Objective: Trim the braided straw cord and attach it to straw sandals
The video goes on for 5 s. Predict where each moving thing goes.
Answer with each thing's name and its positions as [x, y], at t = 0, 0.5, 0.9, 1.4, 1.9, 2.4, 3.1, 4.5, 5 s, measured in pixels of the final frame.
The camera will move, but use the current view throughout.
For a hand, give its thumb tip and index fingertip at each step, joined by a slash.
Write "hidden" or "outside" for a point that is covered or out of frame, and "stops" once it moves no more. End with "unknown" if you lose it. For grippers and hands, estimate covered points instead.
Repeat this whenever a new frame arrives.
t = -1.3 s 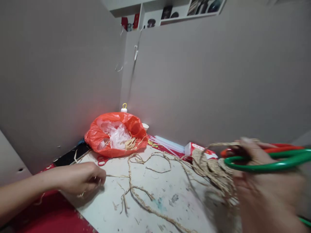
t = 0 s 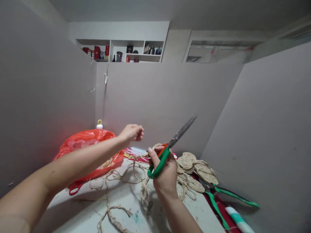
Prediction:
scissors with green and orange handles: [169, 146] [163, 146] [156, 143] [152, 155] [144, 167] [141, 172] [146, 170] [143, 170] [137, 176]
long braided straw cord: [146, 178] [140, 177] [126, 156] [130, 162] [128, 178] [128, 180] [122, 175] [128, 177] [119, 173]
left hand: [143, 127]/[144, 131] [139, 170]/[142, 179] [119, 156]/[119, 163] [120, 178]/[125, 158] [128, 180]/[128, 182] [122, 185]/[128, 186] [121, 172]/[125, 176] [125, 176]/[126, 185] [120, 168]/[123, 175]
right hand: [149, 150]/[155, 151] [145, 151]/[151, 152] [140, 149]/[146, 149] [138, 161]/[144, 160] [131, 173]/[137, 173] [134, 178]/[138, 177] [135, 174]/[141, 175] [132, 176]/[138, 177] [130, 183]/[136, 182]

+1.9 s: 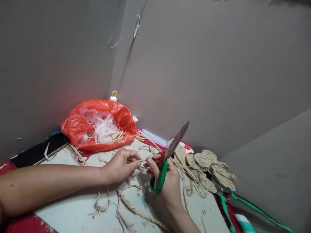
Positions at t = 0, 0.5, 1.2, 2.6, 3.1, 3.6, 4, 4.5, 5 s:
scissors with green and orange handles: [167, 156] [159, 159] [166, 159] [163, 158] [152, 161] [158, 157] [156, 160] [161, 157] [157, 157]
long braided straw cord: [143, 162] [141, 163] [134, 156] [142, 161] [131, 153] [140, 163] [138, 164] [141, 166] [135, 151]
left hand: [143, 164]/[141, 166] [133, 166]/[140, 169] [135, 154]/[137, 157] [141, 160]/[139, 168] [133, 149]/[136, 156] [140, 159]/[139, 168] [140, 159]/[133, 165] [142, 164]/[140, 172] [135, 154]/[134, 153]
right hand: [149, 159]/[154, 160] [149, 163]/[153, 163] [151, 160]/[156, 161] [148, 161]/[153, 163] [143, 167]/[149, 167] [145, 164]/[148, 162] [142, 166]/[147, 163] [145, 161]/[152, 163] [149, 162]/[156, 164]

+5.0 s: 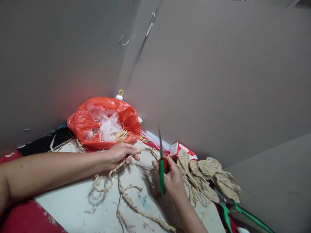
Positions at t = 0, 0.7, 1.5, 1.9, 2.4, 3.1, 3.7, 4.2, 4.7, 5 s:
scissors with green and orange handles: [162, 159] [152, 161] [154, 161] [154, 162] [153, 162] [152, 162] [154, 159] [160, 159] [171, 159] [181, 160]
long braided straw cord: [140, 151] [130, 147] [132, 143] [132, 144] [132, 153] [131, 143] [131, 145] [135, 143] [145, 162] [149, 165]
left hand: [139, 154]/[138, 153] [136, 145]/[136, 145] [135, 141]/[136, 144] [136, 142]/[139, 140] [137, 151]/[134, 152] [135, 143]/[138, 140] [135, 146]/[137, 144] [135, 143]/[137, 142] [145, 160]/[145, 158] [148, 171]/[145, 169]
right hand: [153, 163]/[159, 166] [151, 167]/[156, 166] [152, 167]/[157, 169] [151, 167]/[157, 169] [151, 169]/[155, 168] [152, 169]/[156, 164] [153, 165]/[160, 165] [156, 164]/[161, 165] [156, 162]/[154, 166] [161, 162]/[165, 162]

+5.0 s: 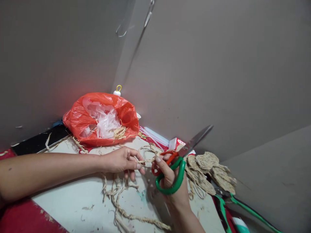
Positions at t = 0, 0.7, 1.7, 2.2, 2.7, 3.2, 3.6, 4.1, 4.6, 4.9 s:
scissors with green and orange handles: [180, 155] [178, 156] [154, 155] [153, 156] [175, 154] [159, 160] [161, 161] [158, 156] [149, 158] [150, 155]
long braided straw cord: [147, 161] [147, 167] [132, 139] [132, 139] [143, 142] [140, 150] [145, 164] [143, 156] [130, 136] [130, 136]
left hand: [146, 166]/[143, 165] [140, 171]/[143, 174] [137, 138]/[136, 140] [135, 137]/[136, 141] [137, 143]/[139, 145] [135, 154]/[147, 144] [140, 164]/[144, 168] [145, 156]/[140, 156] [135, 135]/[132, 137] [136, 135]/[134, 138]
right hand: [159, 158]/[163, 158] [158, 156]/[163, 160] [153, 161]/[159, 158] [152, 162]/[159, 163] [157, 156]/[162, 156] [146, 167]/[150, 164] [147, 170]/[150, 166] [151, 162]/[156, 162] [144, 167]/[151, 162] [146, 162]/[155, 161]

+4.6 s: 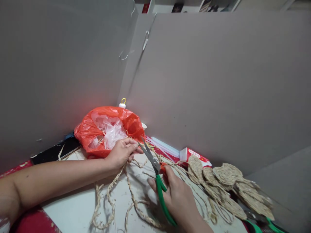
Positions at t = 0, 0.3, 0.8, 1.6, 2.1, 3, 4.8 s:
scissors with green and orange handles: [157, 170] [158, 167] [157, 168] [166, 169] [159, 167] [175, 166] hidden
long braided straw cord: [136, 146] [137, 146] [137, 147] [148, 154] [139, 145] [151, 174] [154, 165]
left hand: [141, 145]/[139, 147] [142, 145]/[140, 148] [141, 146]/[138, 147] [147, 154]/[145, 153] [142, 146]/[137, 145] [145, 176]/[150, 174] [150, 173]/[154, 171]
right hand: [153, 180]/[160, 175] [155, 175]/[164, 174] [154, 176]/[164, 175] [156, 172]/[161, 178] [157, 175]/[163, 174] [157, 169]/[162, 171] unknown

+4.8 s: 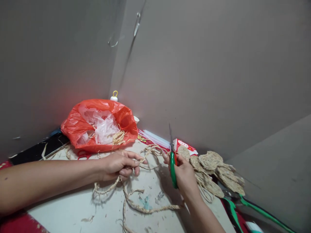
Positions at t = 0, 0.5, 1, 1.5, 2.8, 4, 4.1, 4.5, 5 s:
long braided straw cord: [144, 157] [131, 144] [130, 145] [129, 146] [129, 143] stops
left hand: [140, 166]/[145, 164] [133, 147]/[132, 147] [134, 148]/[135, 148] [131, 147]/[131, 144] [132, 143]/[129, 140] stops

